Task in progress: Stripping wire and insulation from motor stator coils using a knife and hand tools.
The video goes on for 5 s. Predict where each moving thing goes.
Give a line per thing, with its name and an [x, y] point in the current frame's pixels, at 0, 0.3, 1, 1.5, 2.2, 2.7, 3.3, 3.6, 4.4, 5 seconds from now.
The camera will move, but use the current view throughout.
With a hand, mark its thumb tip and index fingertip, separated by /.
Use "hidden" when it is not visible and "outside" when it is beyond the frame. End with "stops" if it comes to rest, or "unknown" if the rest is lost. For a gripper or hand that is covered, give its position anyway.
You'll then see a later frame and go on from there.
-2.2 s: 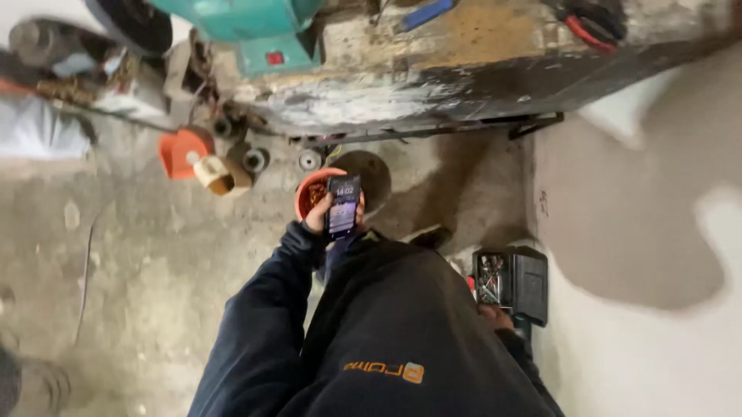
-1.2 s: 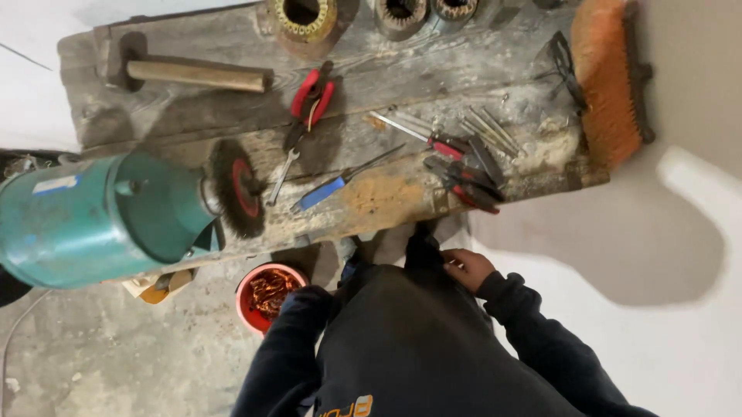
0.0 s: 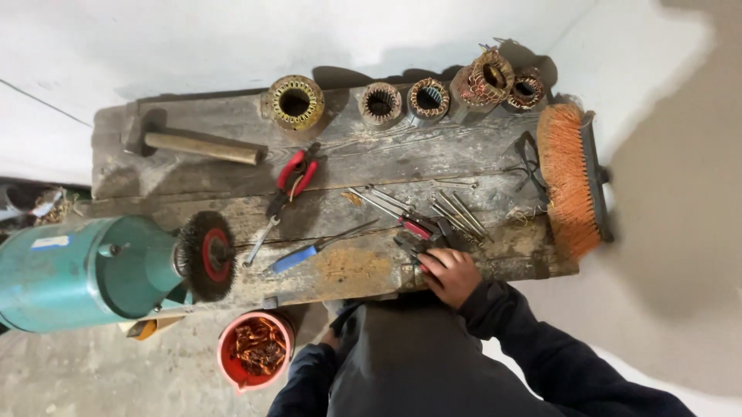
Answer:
dark brown motor stator: [380, 104] [380, 104] [380, 104] [385, 113] [383, 240] [370, 248] [382, 251] [385, 249] [391, 258] [392, 269]
silver motor stator with copper windings: [428, 102] [428, 102] [428, 102] [428, 102] [428, 102] [443, 94] [420, 92] [431, 114] [433, 108] [452, 117]
blue-handled screwdriver: [317, 248] [317, 248] [317, 248] [299, 257] [326, 229] stops
left hand: [352, 336]/[347, 329] [343, 334]/[341, 329] [298, 272]/[292, 258] [300, 274]/[286, 262] [407, 263]/[360, 222] [380, 275]/[347, 235] [394, 278]/[366, 232] [398, 277]/[371, 231] [403, 285]/[377, 237] [404, 295]/[382, 244]
right hand: [425, 276]/[422, 255] [427, 275]/[421, 258] [390, 148]/[394, 119] [377, 141]/[388, 130] [402, 234]/[392, 237] [426, 114]/[442, 87] [416, 106]/[420, 106] [469, 92]/[446, 112] [424, 133]/[436, 118] [446, 153]/[453, 137]

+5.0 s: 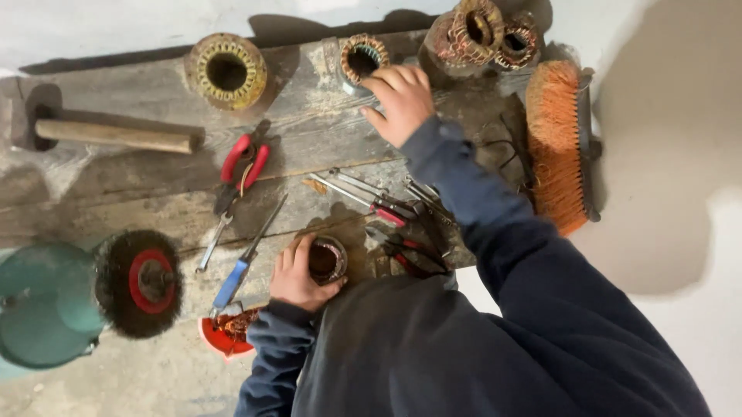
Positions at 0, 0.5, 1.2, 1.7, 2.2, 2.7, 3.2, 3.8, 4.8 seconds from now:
dark brown motor stator: [325, 259] [319, 238] [324, 249] [299, 184] [276, 70] [275, 76] [217, 54] stops
silver motor stator with copper windings: [363, 61] hidden hidden [309, 48] stops
small copper coil ring: [515, 45] [515, 45] [515, 45] [515, 45] [515, 45] [471, 24] [392, 151] [200, 402] [181, 383]
left hand: [343, 280]/[310, 233] [333, 267]/[292, 217] [348, 270]/[320, 216] [327, 209]/[295, 153] [294, 106]/[273, 46] [299, 117]/[268, 64] [278, 262]/[266, 236] [244, 337]/[276, 323] [243, 353]/[253, 328]
right hand: [364, 111]/[368, 89] [409, 254]/[407, 230] [406, 257]/[404, 233] [420, 232]/[420, 214] [447, 189]/[448, 174] [462, 64]/[477, 31] [445, 145]/[427, 128] [318, 319]/[303, 291] [275, 316]/[263, 302]

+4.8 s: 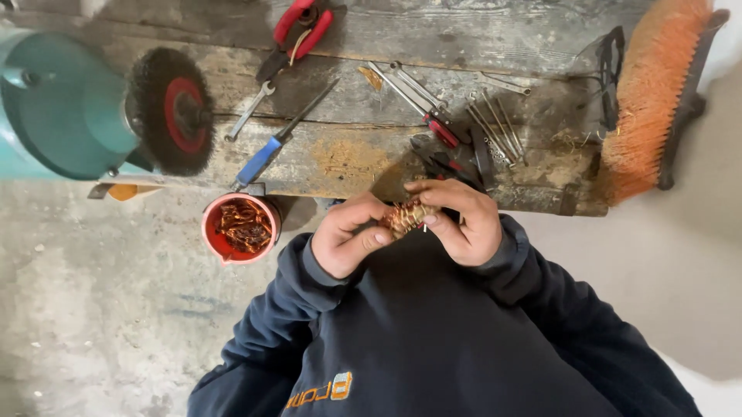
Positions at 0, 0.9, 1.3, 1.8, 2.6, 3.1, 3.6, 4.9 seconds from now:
small copper coil ring: [408, 217] [431, 173] [434, 175] [409, 147] stops
black-handled knife: [482, 156] [482, 156] [480, 139] [477, 116] [507, 94] [295, 214] [190, 198] [99, 168]
left hand: [390, 237]/[395, 221] [410, 207]/[398, 149] [416, 200]/[407, 160] [375, 239]/[368, 225] [175, 165]/[153, 155] [166, 119]/[109, 81] [133, 210]/[142, 197] [11, 216]/[40, 162]
right hand: [424, 213]/[425, 193] [437, 187]/[442, 162] [492, 162]/[491, 147] [469, 123]/[462, 101] [481, 132]/[474, 121] [289, 237]/[289, 234] [168, 219]/[173, 202] [55, 197]/[71, 178]

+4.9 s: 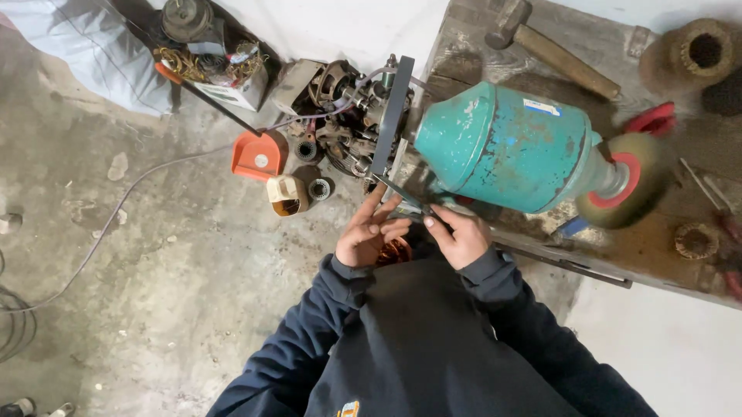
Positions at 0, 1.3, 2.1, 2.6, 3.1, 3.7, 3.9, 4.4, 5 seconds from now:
black-handled knife: [408, 199] [388, 178] [417, 193] [399, 177] [393, 175] [424, 191] [427, 190] [400, 179] [406, 180]
left hand: [372, 231]/[385, 185] [362, 217]/[368, 176] [388, 227]/[399, 187] [376, 216]/[382, 173] [370, 216]/[377, 173] [396, 227]/[408, 185] [398, 226]/[409, 185] [376, 215]/[383, 174] [376, 217]/[387, 176]
right hand: [427, 219]/[433, 204] [411, 199]/[411, 182] [438, 214]/[440, 197] [426, 198]/[424, 178] [419, 198]/[418, 175] [446, 211]/[447, 192] [448, 211]/[449, 192] [426, 200]/[425, 181] [428, 200]/[429, 181]

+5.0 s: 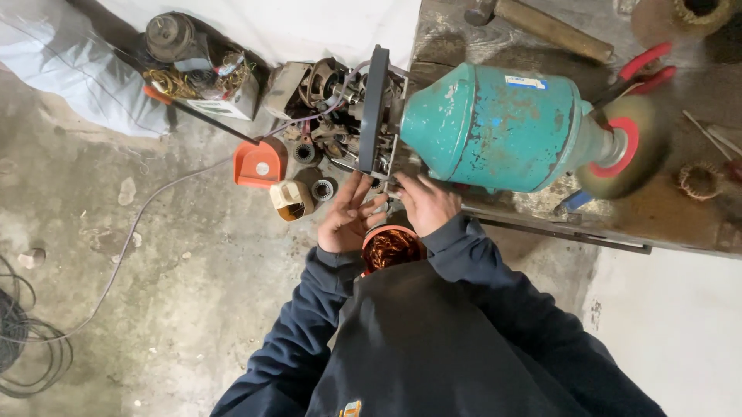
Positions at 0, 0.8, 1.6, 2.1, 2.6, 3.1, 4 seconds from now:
black-handled knife: [376, 175] [393, 206] [319, 242] [317, 208] [316, 198] [326, 185] [341, 181]
left hand: [349, 216]/[359, 172] [393, 245]/[397, 219] [306, 262]/[304, 242] [279, 224]/[292, 206] [278, 214]/[292, 197] [287, 199]/[304, 180] [314, 189]/[328, 173]
right hand: [401, 192]/[399, 172] [409, 226]/[409, 212] [344, 228]/[339, 236] [342, 214]/[330, 211] [340, 209]/[325, 204] [350, 199]/[337, 191] [365, 196]/[354, 186]

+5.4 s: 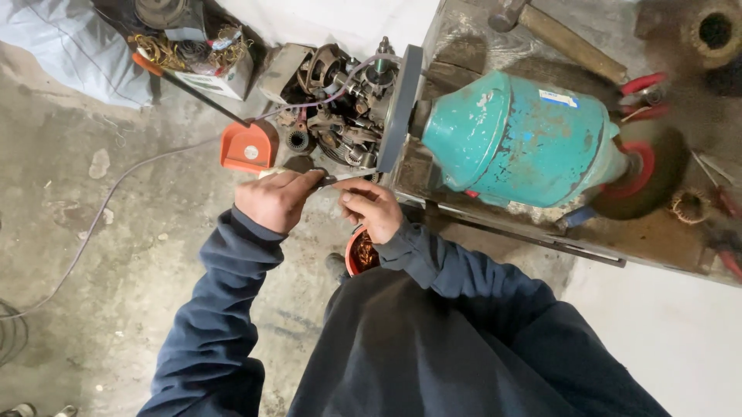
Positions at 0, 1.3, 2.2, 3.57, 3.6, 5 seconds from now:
black-handled knife: [336, 178] [328, 265] [521, 269] outside outside hidden
blue-handled screwdriver: [577, 217] [577, 217] [577, 217] [710, 127] [707, 127] outside
red and black cutting pliers: [727, 255] [727, 255] [727, 255] outside outside outside
left hand: [302, 188]/[321, 172] [311, 280]/[314, 267] [501, 290]/[511, 294] [605, 172]/[607, 148] [608, 171]/[611, 148] outside
right hand: [347, 197]/[336, 188] [430, 157]/[451, 174] [528, 305]/[517, 280] [723, 188]/[733, 168] [723, 187]/[733, 171] outside

